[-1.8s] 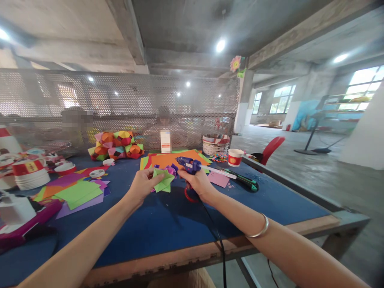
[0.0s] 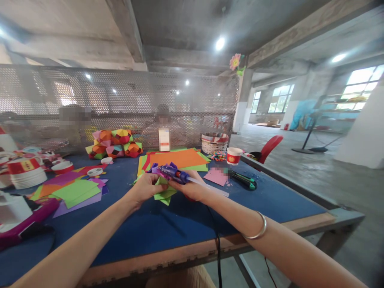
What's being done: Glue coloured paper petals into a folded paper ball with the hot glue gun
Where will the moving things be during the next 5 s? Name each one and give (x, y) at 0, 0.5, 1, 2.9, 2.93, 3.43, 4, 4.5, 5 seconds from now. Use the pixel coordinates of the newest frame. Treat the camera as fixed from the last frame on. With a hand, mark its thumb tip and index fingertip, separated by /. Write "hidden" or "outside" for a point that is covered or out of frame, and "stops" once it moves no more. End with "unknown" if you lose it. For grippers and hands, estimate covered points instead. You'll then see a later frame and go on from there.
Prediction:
blue hot glue gun: (175, 174) (175, 174) (184, 168) (182, 170) (182, 170) (181, 170) (185, 166) (179, 170) (183, 167)
folded green paper petal: (164, 190) (164, 190) (163, 185) (166, 190) (166, 190) (166, 191) (162, 181) (162, 178) (166, 184)
left hand: (172, 188)/(171, 187) (171, 188)/(170, 187) (169, 181)/(169, 183) (169, 184)/(169, 187) (169, 184)/(169, 187) (165, 185)/(167, 187) (166, 175)/(165, 175) (166, 171)/(165, 171) (169, 178)/(171, 175)
right hand: (168, 182)/(169, 183) (167, 182)/(168, 182) (168, 176)/(175, 179) (169, 179)/(173, 179) (169, 179)/(173, 179) (168, 180)/(174, 181) (169, 170)/(174, 174) (160, 186)/(167, 178) (169, 178)/(177, 173)

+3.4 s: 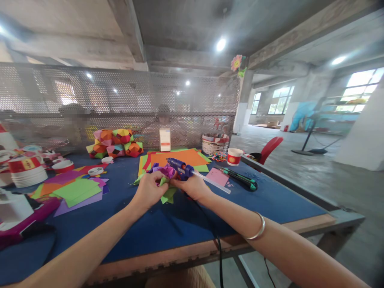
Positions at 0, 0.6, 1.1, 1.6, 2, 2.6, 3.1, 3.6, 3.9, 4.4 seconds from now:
folded green paper petal: (167, 191) (163, 180) (163, 178) (167, 184) (168, 186) (165, 183) (156, 177) stops
left hand: (166, 185)/(168, 187) (168, 175)/(166, 175) (167, 171)/(166, 171) (170, 178)/(172, 175) (172, 177)/(170, 178) (170, 180)/(169, 178) (158, 173)/(157, 173) stops
right hand: (169, 180)/(175, 181) (170, 170)/(175, 174) (161, 186)/(168, 178) (170, 178)/(178, 173) (171, 179)/(177, 173) (172, 174)/(174, 174) (168, 178)/(172, 184) stops

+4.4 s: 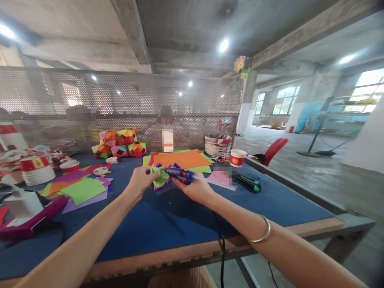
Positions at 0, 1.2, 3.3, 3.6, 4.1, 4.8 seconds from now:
blue hot glue gun: (182, 174) (192, 166) (177, 175) (177, 175) (178, 174) (198, 160)
folded green paper petal: (160, 178) (162, 179) (168, 191) (169, 191) (168, 189) (164, 190)
left hand: (162, 174)/(162, 173) (168, 175)/(166, 173) (175, 192)/(172, 188) (174, 191)/(173, 187) (175, 190)/(174, 186) (170, 187)/(170, 184)
right hand: (172, 179)/(175, 185) (178, 169)/(178, 172) (169, 184)/(167, 174) (170, 183)/(168, 174) (170, 182)/(169, 178) (184, 165)/(188, 167)

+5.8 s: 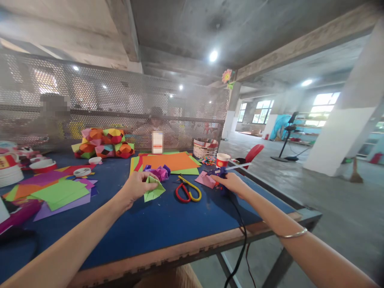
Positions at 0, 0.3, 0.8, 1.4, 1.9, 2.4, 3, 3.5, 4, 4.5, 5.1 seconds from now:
blue hot glue gun: (222, 175) (224, 177) (224, 184) stops
left hand: (159, 185)/(159, 183) (159, 184)/(159, 182) (157, 182)/(157, 180) (153, 183)/(155, 182) (154, 182)/(158, 184) (154, 182)/(156, 184) (152, 180)/(153, 183) (153, 179)/(154, 183) stops

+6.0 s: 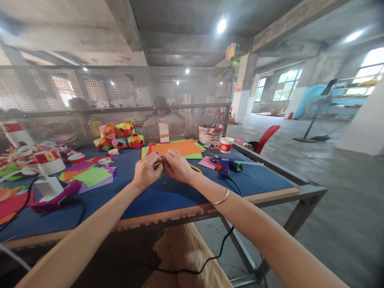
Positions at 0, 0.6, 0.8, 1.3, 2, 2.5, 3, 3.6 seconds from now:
folded green paper petal: (158, 166) (158, 164) (159, 164) (161, 169) (162, 169) stops
purple paper petal cluster: hidden hidden hidden (161, 158) (161, 159) (160, 163) (159, 167) (159, 167)
left hand: (160, 163)/(161, 166) (153, 160)/(154, 163) (154, 159)/(154, 162) (158, 162)/(159, 164) (163, 163)/(163, 164) (157, 159)/(156, 156) (166, 161)/(163, 159) (162, 164)/(159, 164)
right hand: (164, 161)/(163, 165) (161, 160)/(162, 159) (160, 162)/(163, 162) (161, 161)/(161, 162) (165, 162)/(164, 165) (168, 162)/(170, 164) (161, 158)/(164, 157) (157, 164)/(160, 163)

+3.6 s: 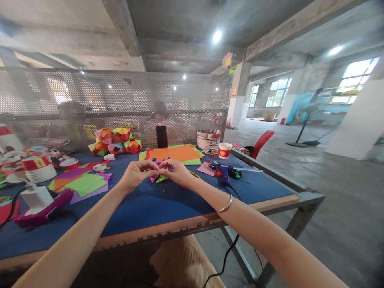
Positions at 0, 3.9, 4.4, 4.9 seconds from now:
right hand: (156, 171)/(159, 170) (162, 141)/(164, 143) (166, 140)/(169, 140) (173, 149)/(166, 149)

